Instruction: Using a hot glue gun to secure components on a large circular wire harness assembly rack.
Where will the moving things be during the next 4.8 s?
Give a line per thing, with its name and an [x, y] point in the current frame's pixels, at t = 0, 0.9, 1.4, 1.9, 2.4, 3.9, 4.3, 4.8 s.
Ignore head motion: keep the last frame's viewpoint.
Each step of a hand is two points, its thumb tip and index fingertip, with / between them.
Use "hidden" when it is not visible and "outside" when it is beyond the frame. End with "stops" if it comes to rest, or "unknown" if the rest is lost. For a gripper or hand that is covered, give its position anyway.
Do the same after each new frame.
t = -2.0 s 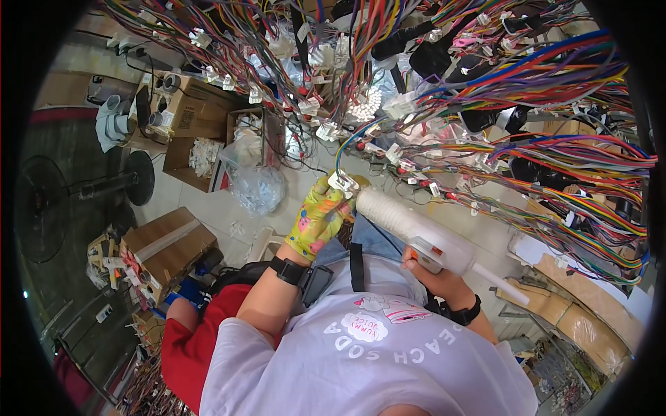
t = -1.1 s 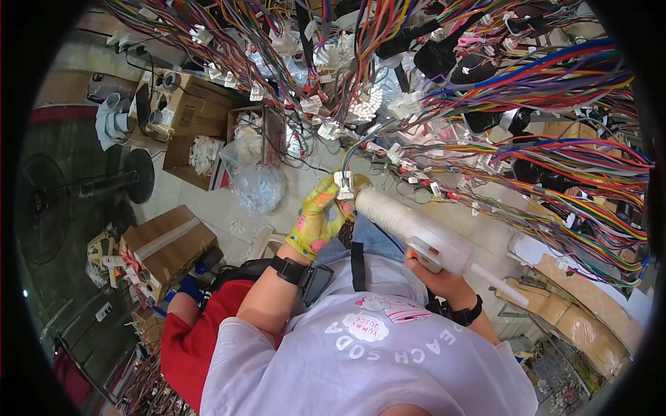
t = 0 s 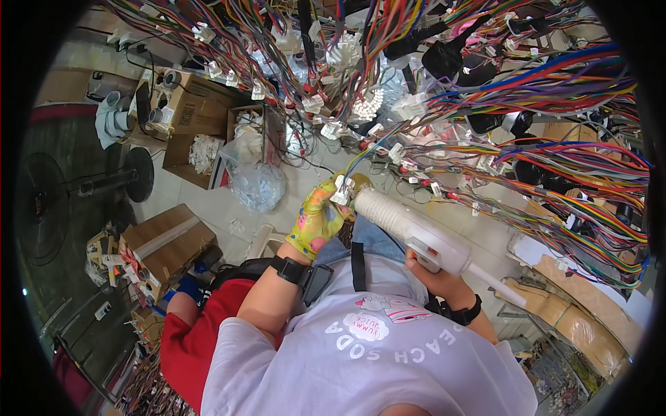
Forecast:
white connector with colored wires: [342, 190] [343, 191] [342, 190] [342, 190] [341, 189] [354, 182] stops
left hand: [326, 186]/[343, 174] [328, 188]/[345, 176] [325, 188]/[341, 177] [327, 186]/[342, 174] [328, 187]/[342, 175] [353, 197]/[347, 171] [355, 200]/[347, 173] [356, 201]/[347, 172]
right hand: [409, 262]/[412, 261] [411, 261]/[414, 259] [411, 262]/[414, 260] [413, 263]/[413, 258] [411, 265]/[412, 258] [410, 265]/[409, 248] stops

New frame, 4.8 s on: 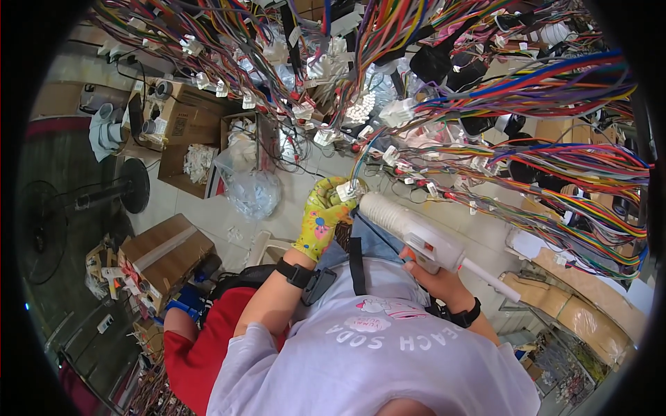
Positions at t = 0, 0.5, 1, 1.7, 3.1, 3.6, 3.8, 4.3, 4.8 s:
white hot glue gun: [414, 232] [413, 231] [412, 232] [419, 230] [426, 230] [442, 237] [432, 239] [431, 244] [455, 238]
white connector with colored wires: [350, 190] [350, 190] [348, 190] [349, 190] [358, 162] [394, 158] stops
left hand: [353, 206]/[342, 178] [354, 207]/[343, 179] [353, 206]/[342, 179] [353, 207]/[342, 180] [356, 182]/[354, 156] [346, 188]/[352, 168] [337, 196]/[342, 181] [307, 180]/[304, 173] [342, 162]/[343, 159]
right hand: [408, 267]/[407, 252] [406, 267]/[406, 256] [407, 267]/[406, 255] [412, 264]/[412, 251] [419, 267]/[420, 248] [425, 279]/[433, 245] [415, 282]/[426, 251] [417, 284]/[423, 252] [445, 275]/[451, 246]

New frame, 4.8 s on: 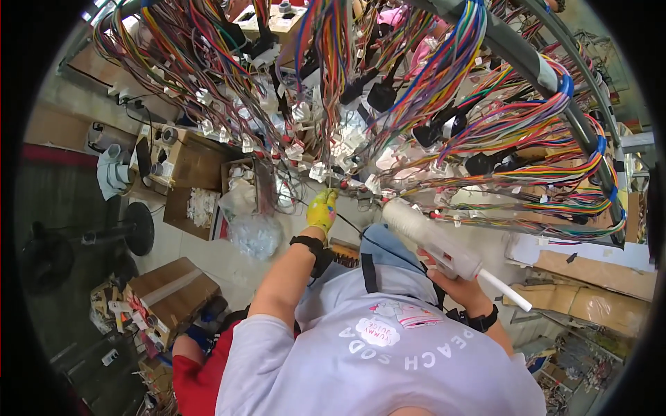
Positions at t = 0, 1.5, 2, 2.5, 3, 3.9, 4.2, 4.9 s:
white hot glue gun: [434, 240] [429, 242] [428, 243] [425, 241] [424, 239] [432, 246] [431, 247] [450, 247]
left hand: [332, 194]/[333, 192] [284, 142]/[294, 142] [281, 150]/[285, 165] [316, 192]/[314, 188] [308, 184]/[304, 183] [334, 176]/[327, 175] [330, 181]/[327, 179] [352, 195]/[355, 191]
right hand: [431, 275]/[432, 248] [431, 276]/[435, 255] [431, 276]/[436, 255] [429, 274]/[433, 255] [429, 272]/[435, 250] [433, 278]/[435, 262] [432, 278]/[434, 263] [442, 281]/[442, 259]

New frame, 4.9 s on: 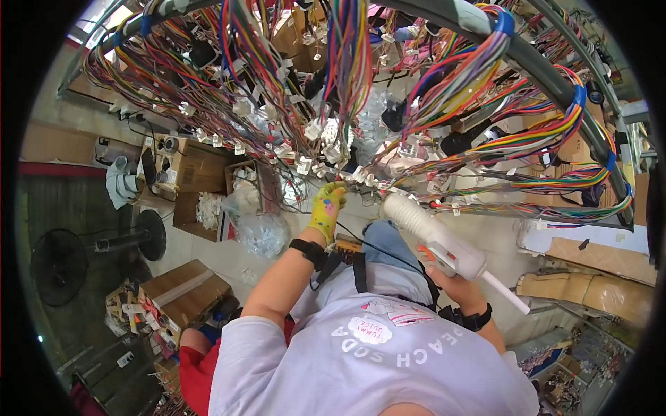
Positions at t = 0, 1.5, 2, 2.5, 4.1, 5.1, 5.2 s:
white hot glue gun: [436, 235] [435, 231] [437, 232] [434, 230] [420, 222] [407, 216] [406, 216]
left hand: [341, 187]/[345, 184] [308, 202]/[302, 185] [334, 138]/[336, 127] [305, 181]/[307, 184] [245, 179]/[245, 171] [242, 164]/[247, 161] [237, 158]/[243, 154]
right hand: [429, 271]/[428, 247] [429, 267]/[430, 239] [430, 267]/[431, 241] [428, 264]/[428, 238] [417, 260]/[417, 227] [407, 256]/[404, 224] [407, 256]/[404, 225]

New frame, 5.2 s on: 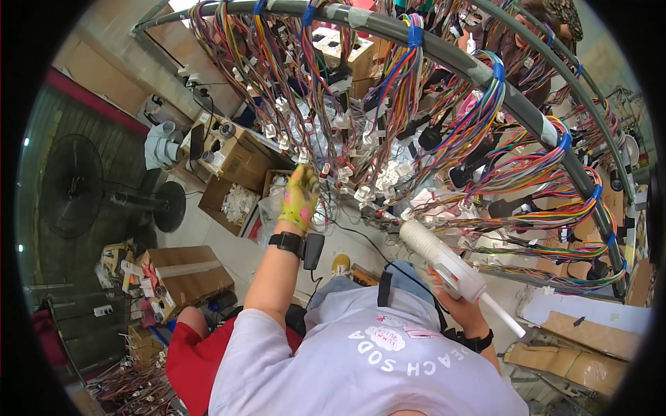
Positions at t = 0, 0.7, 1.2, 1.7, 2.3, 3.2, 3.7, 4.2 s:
white hot glue gun: [444, 260] [443, 256] [435, 251] [420, 239] [415, 233] [415, 230] [414, 226] [407, 227]
left hand: [300, 167]/[306, 166] [283, 104]/[296, 104] [272, 178]/[276, 179] [251, 121]/[256, 118] [274, 112]/[281, 117] [290, 134]/[296, 132] [229, 166]/[235, 166] [220, 84]/[213, 83]
right hand: [437, 294]/[441, 267] [435, 293]/[442, 263] [429, 287]/[433, 260] [415, 276]/[418, 256] [410, 269]/[415, 250] [411, 265]/[415, 246] [411, 264]/[415, 240] [401, 264]/[408, 241]

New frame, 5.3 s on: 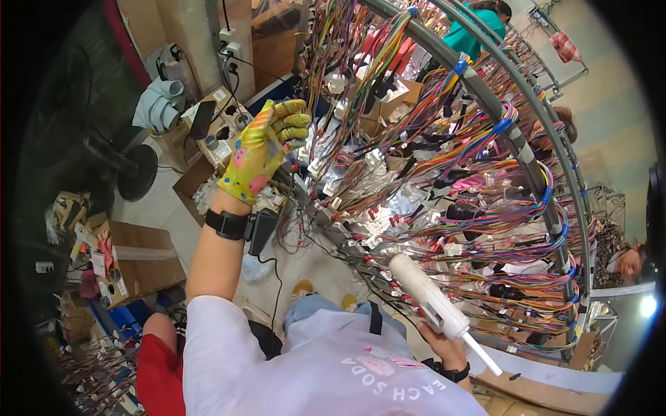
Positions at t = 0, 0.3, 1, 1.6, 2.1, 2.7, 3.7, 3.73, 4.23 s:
white hot glue gun: [429, 296] [428, 300] [420, 300] [418, 302] [417, 301] [414, 302] [410, 302] [410, 302] [388, 288]
left hand: [272, 104]/[301, 106] [291, 150]/[293, 130] [139, 148]/[155, 159] [150, 153]/[145, 149] [149, 153]/[152, 147] [152, 161]/[149, 143] [162, 166]/[165, 152] [162, 166]/[165, 152] [165, 181]/[167, 153]
right hand: [417, 327]/[423, 308] [415, 328]/[420, 309] [409, 329]/[414, 312] [408, 332]/[412, 315] [406, 332]/[410, 315] [404, 332]/[409, 314] [400, 331]/[405, 316] [400, 331]/[405, 315] [382, 319]/[383, 300]

